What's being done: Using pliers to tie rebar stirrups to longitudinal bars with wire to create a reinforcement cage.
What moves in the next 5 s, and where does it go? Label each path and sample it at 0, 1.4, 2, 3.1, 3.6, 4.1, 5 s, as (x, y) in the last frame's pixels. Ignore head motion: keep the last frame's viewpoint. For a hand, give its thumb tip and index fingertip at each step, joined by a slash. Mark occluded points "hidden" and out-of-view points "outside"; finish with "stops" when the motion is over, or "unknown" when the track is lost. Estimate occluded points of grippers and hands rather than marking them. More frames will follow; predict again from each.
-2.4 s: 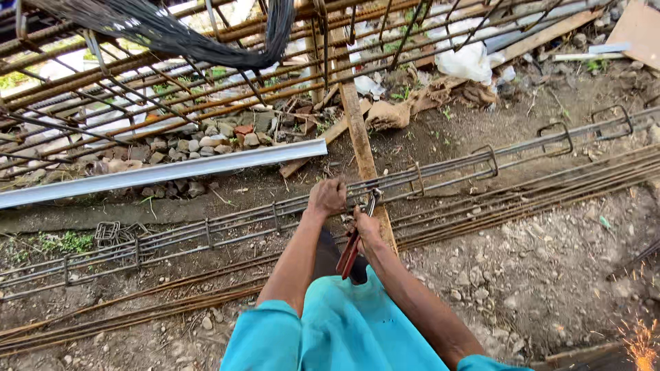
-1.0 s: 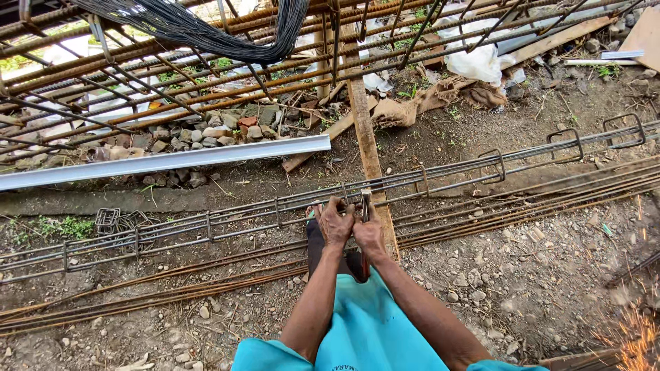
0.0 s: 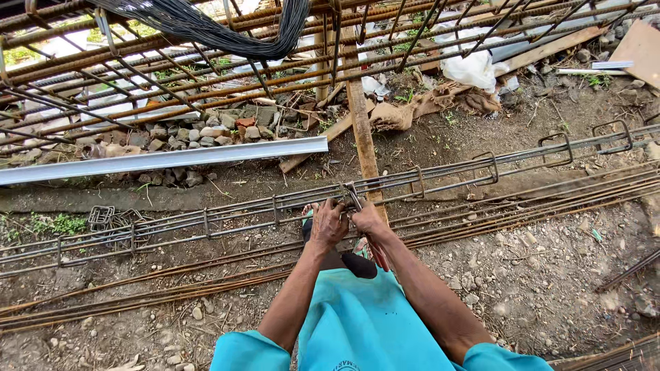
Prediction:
red-handled pliers: (366, 225) (342, 238) (341, 237) (344, 238) (349, 240) (348, 234) (342, 258)
short piece of tie wire: (343, 200) (351, 204) (350, 206) (351, 208) (349, 210) (346, 210) (343, 217)
right hand: (355, 222)/(356, 201) (340, 216)/(342, 225) (340, 215)/(341, 222) (341, 217)/(343, 217) (351, 218)/(350, 219) (338, 225)/(346, 224) (335, 247)/(337, 245)

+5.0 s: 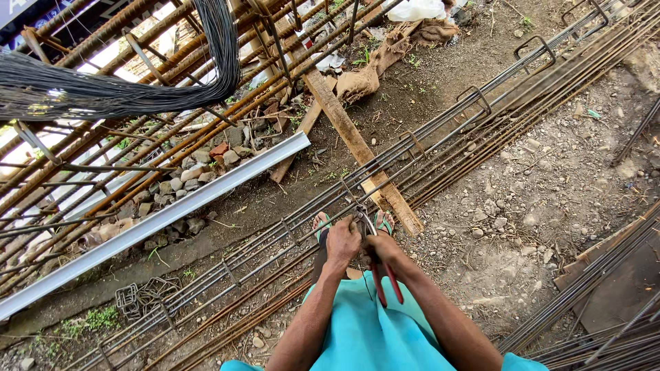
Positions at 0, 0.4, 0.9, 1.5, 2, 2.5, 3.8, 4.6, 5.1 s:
red-handled pliers: (376, 256) (386, 259) (376, 249) (393, 253) (409, 252) (440, 250) (391, 177) (387, 180) (362, 190)
short piece of tie wire: (359, 215) (371, 212) hidden hidden hidden (397, 212) (343, 180) (339, 172) (335, 169)
left hand: (353, 223)/(350, 217) (380, 211)/(382, 225) (384, 213)/(384, 220) (394, 222)/(389, 232) (385, 221)/(403, 219) (393, 226)/(400, 223) (342, 186)/(343, 185) (339, 181)/(338, 182) (331, 169)/(332, 181)
right hand: (365, 248)/(366, 244) (373, 264)/(378, 228) (369, 264)/(381, 248) (381, 274)/(387, 277) (407, 268)/(413, 285) (440, 275)/(422, 256) (382, 178)/(374, 170) (372, 179)/(365, 176) (347, 177)/(345, 178)

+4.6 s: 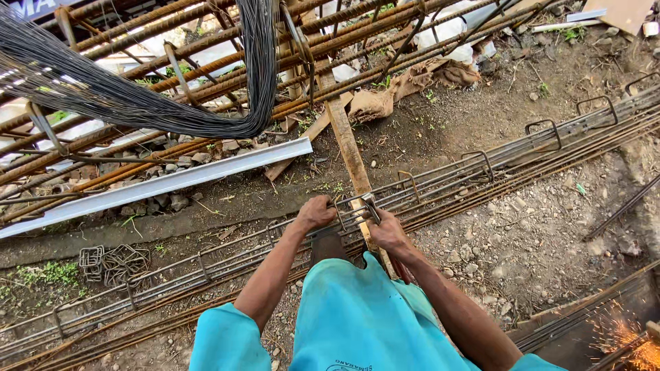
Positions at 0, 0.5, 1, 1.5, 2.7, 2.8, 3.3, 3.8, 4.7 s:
red-handled pliers: (382, 229) (355, 229) (354, 225) (349, 225) (352, 224) (355, 225) (358, 224) (365, 202) (374, 212)
left hand: (335, 211)/(333, 211) (330, 196)/(327, 208) (327, 184)/(327, 186) (328, 192)/(329, 193) (327, 186)/(329, 188) (328, 190)/(329, 194) (328, 196)/(327, 203) (328, 195)/(337, 194) (332, 198)/(338, 198)
right hand: (368, 224)/(362, 219) (344, 213)/(342, 213) (343, 211)/(342, 213) (336, 211)/(336, 213) (342, 211)/(341, 218) (343, 214)/(343, 220) (344, 211)/(345, 218) (355, 209)/(367, 212) (362, 212)/(370, 216)

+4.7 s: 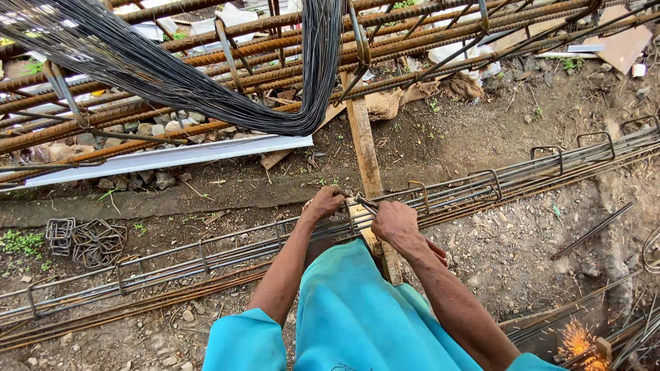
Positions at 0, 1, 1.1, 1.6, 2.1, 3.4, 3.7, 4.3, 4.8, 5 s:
red-handled pliers: (390, 221) (366, 229) (365, 229) (364, 229) (364, 228) (365, 228) (363, 227) (363, 227) (368, 225) (379, 223)
left hand: (343, 199)/(348, 200) (346, 189)/(348, 192) (345, 189)/(346, 194) (345, 196)/(348, 199) (343, 217)/(350, 209) (343, 212)/(335, 211) (344, 209)/(342, 207) (344, 197)/(346, 198) (347, 207)/(347, 197) (348, 213)/(345, 189)
right hand: (378, 219)/(385, 223) (352, 213)/(352, 217) (349, 211)/(351, 215) (348, 210)/(351, 222) (352, 210)/(352, 215) (349, 208)/(352, 216) (348, 207)/(352, 216) (348, 207)/(351, 216) (349, 212)/(355, 213) (356, 210)/(361, 212)

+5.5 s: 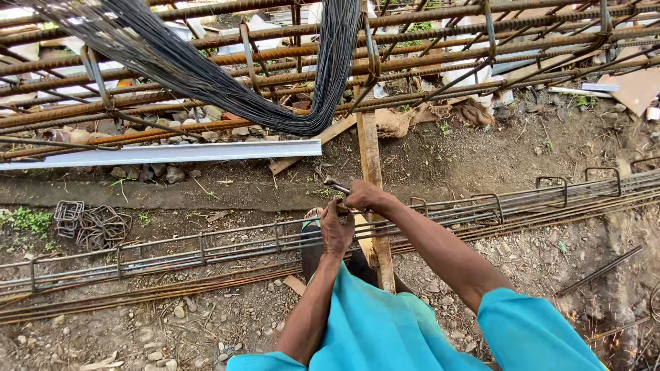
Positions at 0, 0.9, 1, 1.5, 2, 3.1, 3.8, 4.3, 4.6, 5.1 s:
red-handled pliers: (356, 195) (374, 219) (387, 205) (394, 187) (391, 179) (394, 188) (390, 192) (400, 193) (421, 207) (425, 292)
left hand: (350, 214)/(343, 199) (350, 208)/(349, 202) (350, 204)/(350, 205) (342, 196)/(346, 201) (343, 194)/(347, 201) (391, 203)/(386, 191) (385, 201)/(380, 190) (384, 194)/(387, 197) (409, 224)/(406, 209) (397, 288)/(400, 289)
right hand: (344, 204)/(350, 202) (347, 189)/(351, 196) (367, 201)/(367, 199) (402, 191)/(390, 193) (399, 189)/(382, 189) (402, 199)/(389, 186) (405, 189)/(392, 183) (417, 193)/(412, 188) (446, 211)/(436, 203) (451, 303)/(440, 288)

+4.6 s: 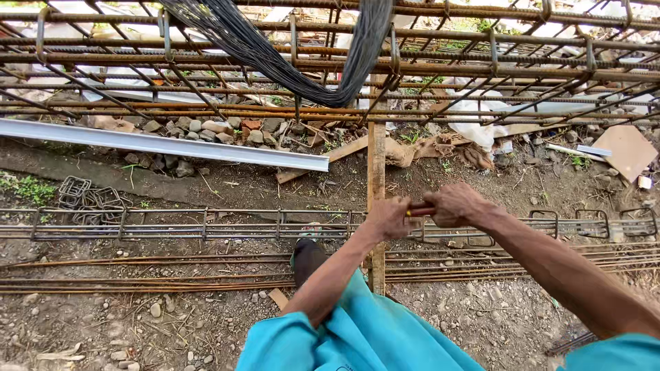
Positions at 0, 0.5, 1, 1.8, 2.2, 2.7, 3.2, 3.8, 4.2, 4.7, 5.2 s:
red-handled pliers: (420, 209) (415, 291) (413, 293) (456, 262) (442, 293) (437, 305) (477, 270) (476, 275) (516, 249) (503, 257) (526, 256)
left hand: (406, 224)/(405, 210) (388, 283)/(391, 285) (378, 278)/(387, 279) (358, 236)/(359, 227) (387, 275)/(402, 265) (423, 285)/(419, 279) (425, 253)/(420, 239) (425, 251)/(418, 249) (425, 245)/(416, 247) (426, 265)/(413, 240) (429, 257)/(403, 228)
right hand: (442, 214)/(433, 208) (440, 303)/(430, 290) (433, 306)/(426, 288) (442, 262)/(431, 261) (428, 294)/(417, 285) (429, 306)/(429, 304) (478, 246)/(473, 248) (472, 253)/(467, 256) (504, 244)/(503, 245) (488, 239)/(488, 243) (513, 239)/(514, 239)

